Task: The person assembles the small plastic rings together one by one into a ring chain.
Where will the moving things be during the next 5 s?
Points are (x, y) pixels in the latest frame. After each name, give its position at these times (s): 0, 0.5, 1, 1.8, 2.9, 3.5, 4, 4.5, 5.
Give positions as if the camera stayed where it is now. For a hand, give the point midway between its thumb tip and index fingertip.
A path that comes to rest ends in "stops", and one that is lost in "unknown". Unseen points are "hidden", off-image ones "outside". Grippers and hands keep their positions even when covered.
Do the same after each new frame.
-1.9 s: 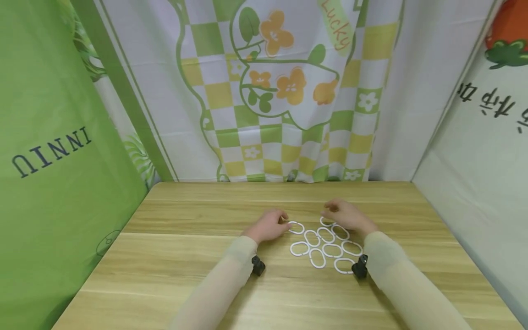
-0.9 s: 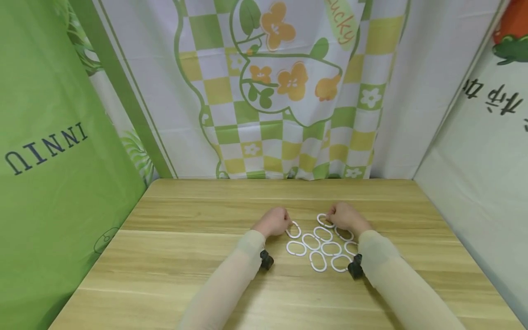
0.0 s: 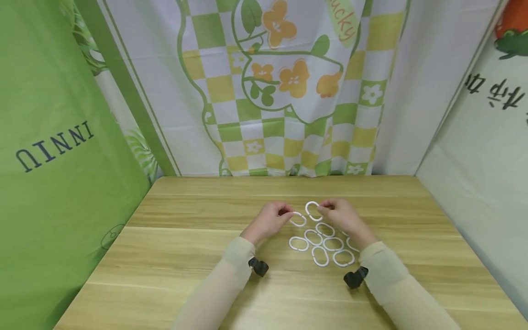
white plastic ring: (297, 219) (296, 218) (297, 216) (297, 215) (291, 219) (287, 219) (288, 222) stops
white plastic ring: (314, 211) (308, 211) (306, 211) (307, 210) (295, 205) (291, 207) (291, 210) (291, 211) (294, 214)
white plastic ring: (345, 228) (345, 228) (345, 228) (345, 228) (345, 228) (345, 228) (345, 228) (343, 230) (328, 221)
left hand: (297, 214) (297, 213) (297, 212) (296, 216) (291, 208) (287, 208) (288, 209) stops
right hand: (321, 208) (316, 208) (314, 208) (315, 207) (302, 211) (326, 208) (343, 219) (344, 222) (332, 212)

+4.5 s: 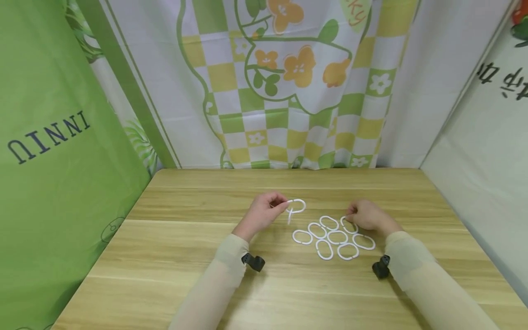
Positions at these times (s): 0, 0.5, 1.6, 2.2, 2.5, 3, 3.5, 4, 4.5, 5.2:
white plastic ring: (290, 216) (292, 219) (300, 223) (307, 224) (298, 223) (294, 222) stops
white plastic ring: (296, 205) (299, 208) (306, 213) (305, 215) (299, 213) (293, 212) (294, 212) (290, 210) stops
white plastic ring: (349, 225) (334, 215) (311, 211) (306, 204) (302, 201) (298, 200) (299, 200) (295, 199) (291, 196) (294, 201)
white plastic ring: (364, 242) (364, 242) (364, 242) (364, 242) (364, 242) (364, 242) (364, 242) (365, 241) (368, 247) (346, 223)
left hand: (292, 204) (295, 205) (303, 212) (303, 210) (297, 205) (293, 202) (294, 203) (290, 200) stops
right hand: (349, 217) (336, 206) (316, 202) (316, 199) (314, 201) (325, 208) (342, 218) (367, 236) (372, 240) (351, 213)

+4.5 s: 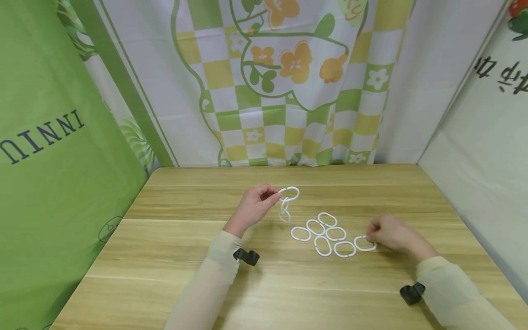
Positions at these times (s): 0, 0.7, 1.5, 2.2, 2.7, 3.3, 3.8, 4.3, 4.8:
white plastic ring: (285, 216) (288, 218) (291, 224) (295, 230) (295, 233) (293, 236) (285, 228) stops
white plastic ring: (285, 206) (286, 210) (292, 214) (296, 220) (301, 229) (297, 228) (287, 219) stops
white plastic ring: (289, 193) (292, 199) (298, 204) (300, 209) (305, 219) (295, 216) (286, 209) stops
white plastic ring: (365, 244) (344, 220) (311, 210) (307, 214) (306, 209) (301, 203) (291, 196) stops
left hand: (284, 195) (287, 197) (294, 202) (299, 207) (301, 207) (296, 203) (286, 195) stops
right hand: (370, 236) (349, 209) (316, 201) (312, 204) (311, 200) (310, 197) (325, 213) (321, 234) (324, 238)

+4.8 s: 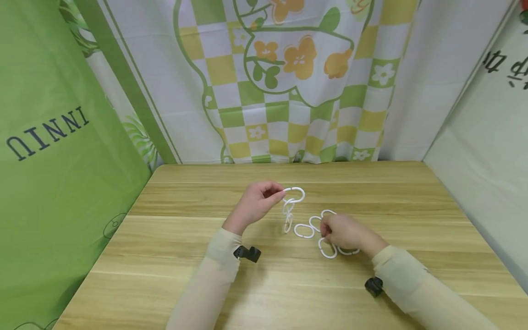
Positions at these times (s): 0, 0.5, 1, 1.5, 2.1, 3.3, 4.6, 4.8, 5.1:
white plastic ring: (288, 225) (285, 225) (288, 228) (290, 230) (292, 230) (295, 229) (271, 223) stops
white plastic ring: (289, 216) (288, 216) (293, 220) (299, 228) (300, 228) (302, 230) (277, 218) stops
white plastic ring: (288, 207) (289, 208) (294, 211) (299, 218) (301, 220) (307, 227) (276, 208) stops
white plastic ring: (294, 195) (295, 197) (299, 202) (304, 208) (306, 211) (303, 214) (275, 197) (276, 199) (278, 202)
white plastic ring: (328, 247) (327, 240) (317, 219) (314, 210) (314, 213) (307, 200) (278, 186) (280, 187) (282, 190)
white plastic ring: (304, 231) (304, 231) (304, 231) (304, 231) (304, 231) (304, 231) (302, 235) (302, 231) (302, 217)
left hand: (289, 194) (290, 195) (295, 200) (302, 207) (304, 209) (302, 203) (274, 185) (276, 187) (278, 189)
right hand: (327, 236) (325, 231) (322, 211) (320, 202) (320, 204) (316, 197) (302, 227) (302, 222) (302, 207)

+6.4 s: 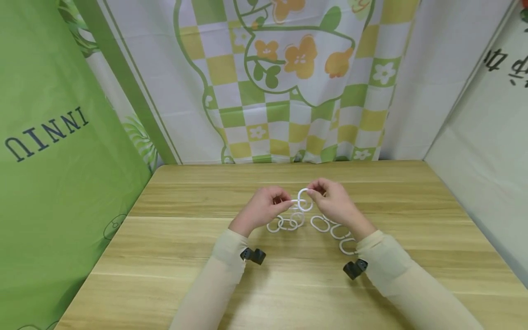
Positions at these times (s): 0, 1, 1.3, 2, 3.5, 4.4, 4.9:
white plastic ring: (296, 221) (297, 230) (295, 226) (297, 225) (296, 231) stops
white plastic ring: (297, 212) (299, 220) (295, 217) (296, 219) (295, 225) (298, 227) (304, 226)
white plastic ring: (298, 204) (298, 208) (294, 207) (296, 209) (296, 219) (300, 221) (307, 222)
white plastic ring: (305, 200) (299, 194) (299, 195) (301, 197) (304, 205) (306, 206) (310, 210)
white plastic ring: (332, 216) (332, 216) (332, 216) (332, 216) (320, 203) (311, 202) (310, 196)
right hand: (310, 192) (310, 191) (322, 199) (346, 220) (322, 194) (315, 193) (318, 187)

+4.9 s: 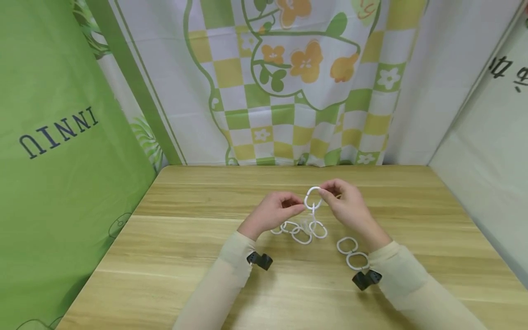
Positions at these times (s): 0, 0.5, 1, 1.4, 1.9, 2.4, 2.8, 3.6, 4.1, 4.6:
white plastic ring: (310, 224) (307, 222) (300, 220) (299, 220) (299, 222) (298, 223) (297, 224) (300, 227) stops
white plastic ring: (314, 212) (307, 211) (301, 209) (300, 210) (301, 213) (299, 214) (299, 216) (304, 221) stops
white plastic ring: (314, 198) (309, 196) (306, 196) (307, 198) (309, 201) (309, 202) (308, 205) (311, 212) stops
white plastic ring: (318, 229) (318, 229) (318, 229) (318, 229) (319, 229) (324, 240) (327, 228) (322, 216) stops
right hand: (321, 189) (320, 192) (329, 202) (337, 224) (329, 230) (332, 233) (332, 220) (325, 205) stops

